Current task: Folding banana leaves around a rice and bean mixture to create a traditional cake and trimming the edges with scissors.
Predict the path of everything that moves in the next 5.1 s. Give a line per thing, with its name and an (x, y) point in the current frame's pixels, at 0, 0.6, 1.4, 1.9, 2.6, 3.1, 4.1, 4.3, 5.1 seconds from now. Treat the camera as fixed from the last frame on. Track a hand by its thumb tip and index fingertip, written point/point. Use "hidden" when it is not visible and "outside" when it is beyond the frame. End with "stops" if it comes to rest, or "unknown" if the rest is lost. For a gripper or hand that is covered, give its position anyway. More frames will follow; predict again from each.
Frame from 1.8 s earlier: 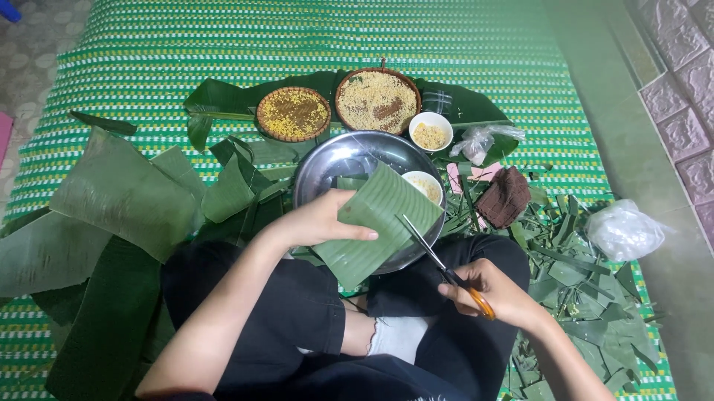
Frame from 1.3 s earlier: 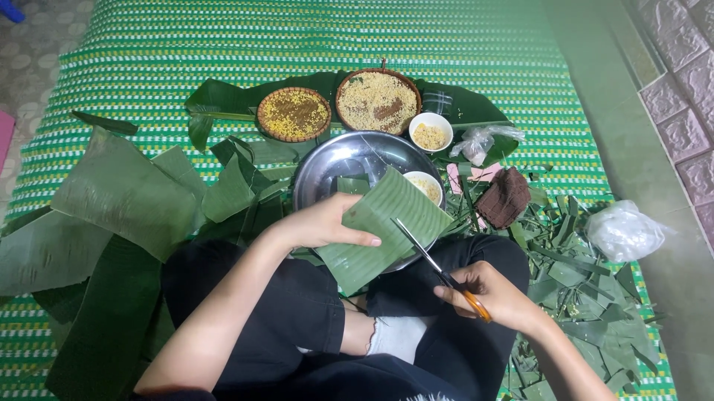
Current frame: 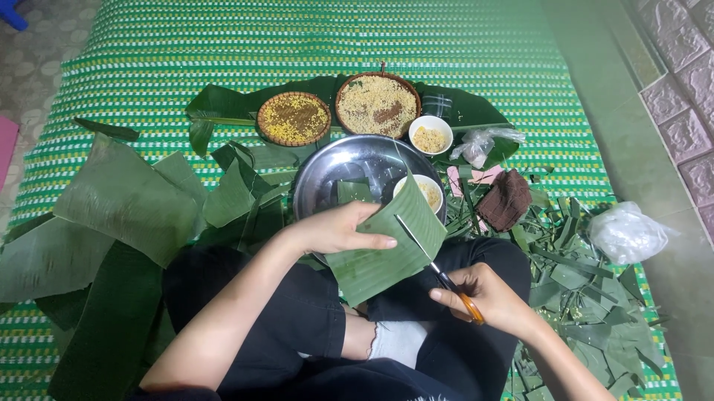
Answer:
square banana leaf piece: (385, 245) (410, 249) (597, 275) (486, 238) (323, 219) (319, 220) (355, 224) (362, 224) (416, 239)
orange-handled scissors: (441, 275) (466, 266) (650, 313) (565, 237) (378, 273) (377, 272) (401, 274) (406, 273) (509, 280)
left hand: (387, 247)/(396, 235) (427, 215)/(407, 231) (620, 265)/(625, 263) (494, 225)/(494, 215) (330, 220)/(331, 220) (327, 221)/(327, 221) (364, 229)/(359, 229) (370, 228)/(365, 229) (425, 241)/(419, 247)
right hand: (434, 295)/(462, 315) (456, 283)/(478, 306) (639, 325)/(633, 352) (520, 246)/(530, 252) (366, 293)/(380, 307) (360, 289)/(381, 311) (384, 275)/(385, 292) (389, 272)/(396, 300) (500, 261)/(490, 291)

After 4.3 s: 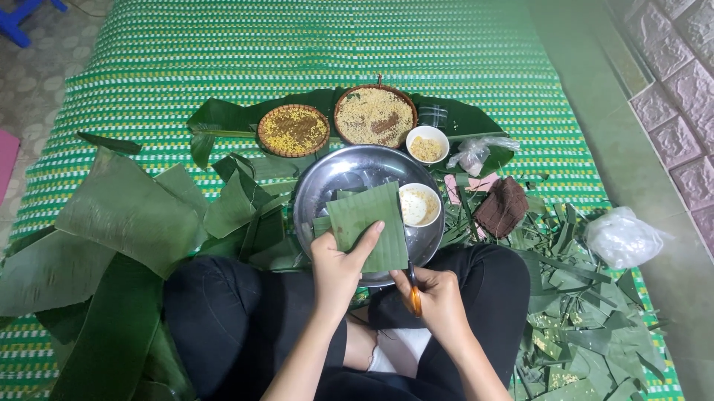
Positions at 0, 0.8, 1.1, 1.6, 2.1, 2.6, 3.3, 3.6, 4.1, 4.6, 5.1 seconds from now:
square banana leaf piece: (368, 227) (421, 241) (418, 242) (409, 243) (404, 238) (418, 226) (355, 236) (357, 243) (372, 255) (336, 274) (345, 259)
orange-handled scissors: (412, 275) (511, 280) (507, 285) (443, 281) (524, 254) (472, 235) (428, 278) (406, 288) (414, 279) (566, 258) (547, 285)
left hand: (376, 231)/(372, 232) (430, 243)/(424, 249) (427, 239)/(419, 250) (416, 245)/(411, 240) (402, 241)/(405, 243) (419, 266)/(411, 208) (367, 230)/(355, 223) (367, 238)/(361, 235) (381, 250)/(376, 248) (336, 272)/(346, 261) (342, 251)/(345, 253)
right hand: (395, 274)/(403, 302) (504, 261)/(494, 291) (488, 261)/(477, 290) (432, 286)/(436, 309) (514, 252)/(486, 278) (427, 239)/(438, 262) (407, 278)/(416, 298) (392, 295)/(403, 317) (402, 286)/(400, 293) (555, 255)/(557, 274) (558, 279)/(570, 276)

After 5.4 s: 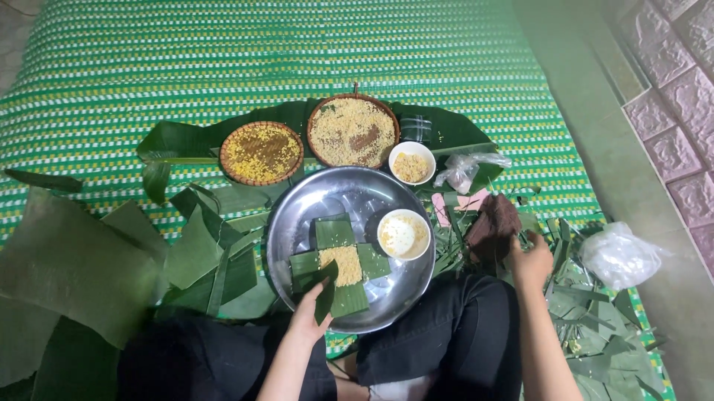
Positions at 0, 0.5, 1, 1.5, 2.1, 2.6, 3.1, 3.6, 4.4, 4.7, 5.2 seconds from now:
square banana leaf piece: (322, 288) (320, 247) (328, 266) (337, 280) (338, 280) (337, 287) (340, 279) (333, 283) (343, 275) (340, 286) (338, 280)
brown cloth: (492, 227) (485, 227) (552, 204) (413, 267) (342, 297) (377, 266) (331, 296) (358, 274) (329, 291) (360, 270) (347, 288)
open banana leaf parcel with rice: (340, 265) (332, 221) (330, 217) stops
left hand: (321, 284)/(331, 281) (323, 236)/(330, 240) (340, 253)/(324, 260) (329, 307)/(308, 286) (345, 326)/(338, 315) (344, 321)/(337, 307) (337, 323)/(328, 306) (335, 314)/(325, 299) (336, 321)/(327, 303) (341, 317)/(328, 299) (346, 317)/(329, 298)
right hand: (515, 240)/(529, 235) (492, 225)/(507, 228) (554, 223)/(572, 220) (414, 279)/(416, 249) (337, 303)/(334, 296) (379, 265)/(379, 255) (326, 303)/(330, 293) (348, 278)/(360, 269) (327, 298)/(331, 285) (353, 271)/(358, 261) (347, 291)/(353, 283)

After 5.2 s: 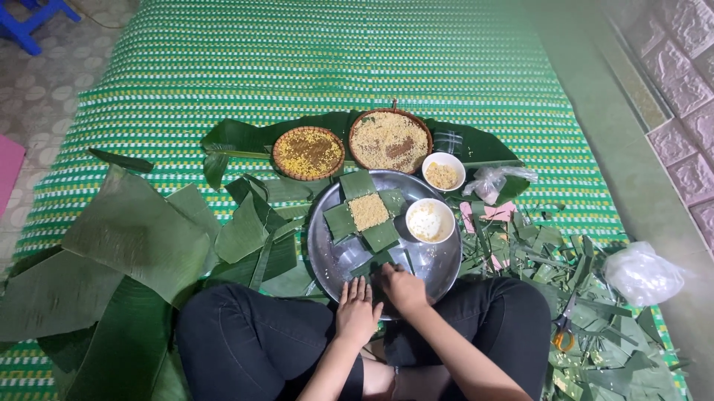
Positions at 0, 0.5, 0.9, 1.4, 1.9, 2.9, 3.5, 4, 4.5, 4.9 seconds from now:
brown cloth: (384, 277) (374, 285) (401, 263) (392, 261) (384, 266) (393, 265) (388, 280) (379, 277) (401, 260) (374, 273)
left hand: (381, 305)/(365, 287) (377, 307)/(366, 297) (382, 307)/(372, 298) (379, 308)/(370, 298) (377, 304)/(368, 293) (383, 304)/(374, 296) (383, 305)/(376, 296) (383, 305)/(375, 301) (383, 303)/(374, 289) (380, 305)/(370, 296)
right hand: (383, 281)/(389, 274) (381, 295)/(372, 281) (398, 269)/(400, 256) (395, 262)/(396, 256) (384, 271)/(383, 265) (396, 269)/(394, 266) (390, 284)/(385, 279) (380, 288)/(377, 278) (400, 264)/(396, 258) (371, 283)/(368, 275)

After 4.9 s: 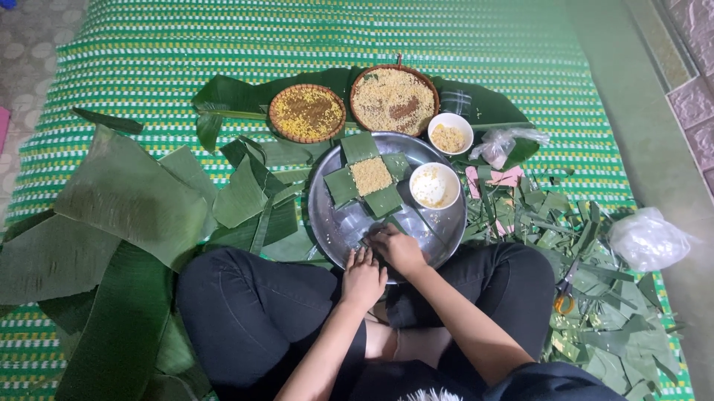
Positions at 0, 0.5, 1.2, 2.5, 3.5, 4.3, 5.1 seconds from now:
square banana leaf piece: (383, 235) (375, 238) (383, 233) (379, 238) (385, 233) (384, 238) (399, 242)
brown cloth: (378, 238) (382, 233) (377, 247) (388, 241) (371, 245) (404, 229) (472, 238)
left hand: (385, 269)/(375, 261) (384, 268)/(372, 259) (379, 273)/(368, 261) (382, 269)/(376, 256) (379, 272)/(374, 261) (382, 268)/(375, 257) (406, 233)/(405, 232)
right hand: (376, 247)/(373, 240) (381, 243)/(381, 235) (381, 256)/(381, 247) (394, 248)/(390, 239) (370, 251)/(371, 242) (412, 230)/(411, 224) (480, 215)/(475, 208)

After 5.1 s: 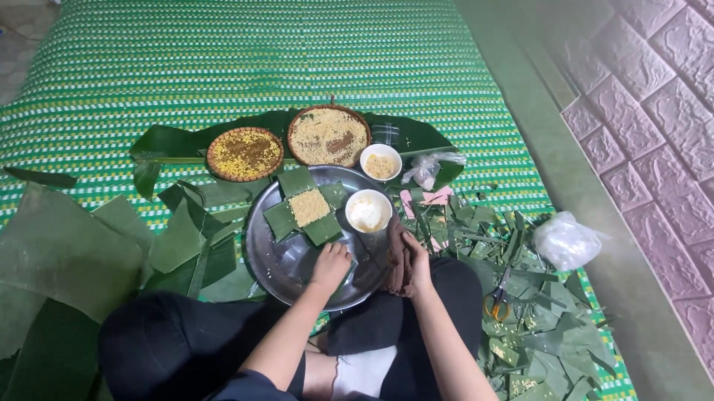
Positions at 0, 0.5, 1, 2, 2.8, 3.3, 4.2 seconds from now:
square banana leaf piece: (340, 267) (326, 274) (314, 267) (306, 273) (310, 265) stops
brown cloth: (398, 258) (392, 263) (327, 257) (305, 274) (313, 271) (312, 273) (392, 220)
nearly empty white cup: (368, 212) (368, 212) (368, 212) (368, 212) (368, 212) (368, 212) (377, 185)
left hand: (347, 258)/(347, 257) (314, 271)/(305, 270) (313, 288)/(307, 280) (313, 309)/(305, 291) (319, 299)/(313, 291) (318, 298)/(312, 291) (314, 288)/(311, 278)
right hand: (403, 235)/(399, 229) (395, 237)/(393, 230) (319, 260)/(321, 252) (300, 283)/(290, 266) (314, 282)/(310, 273) (310, 284)/(305, 275) (396, 204)/(397, 216)

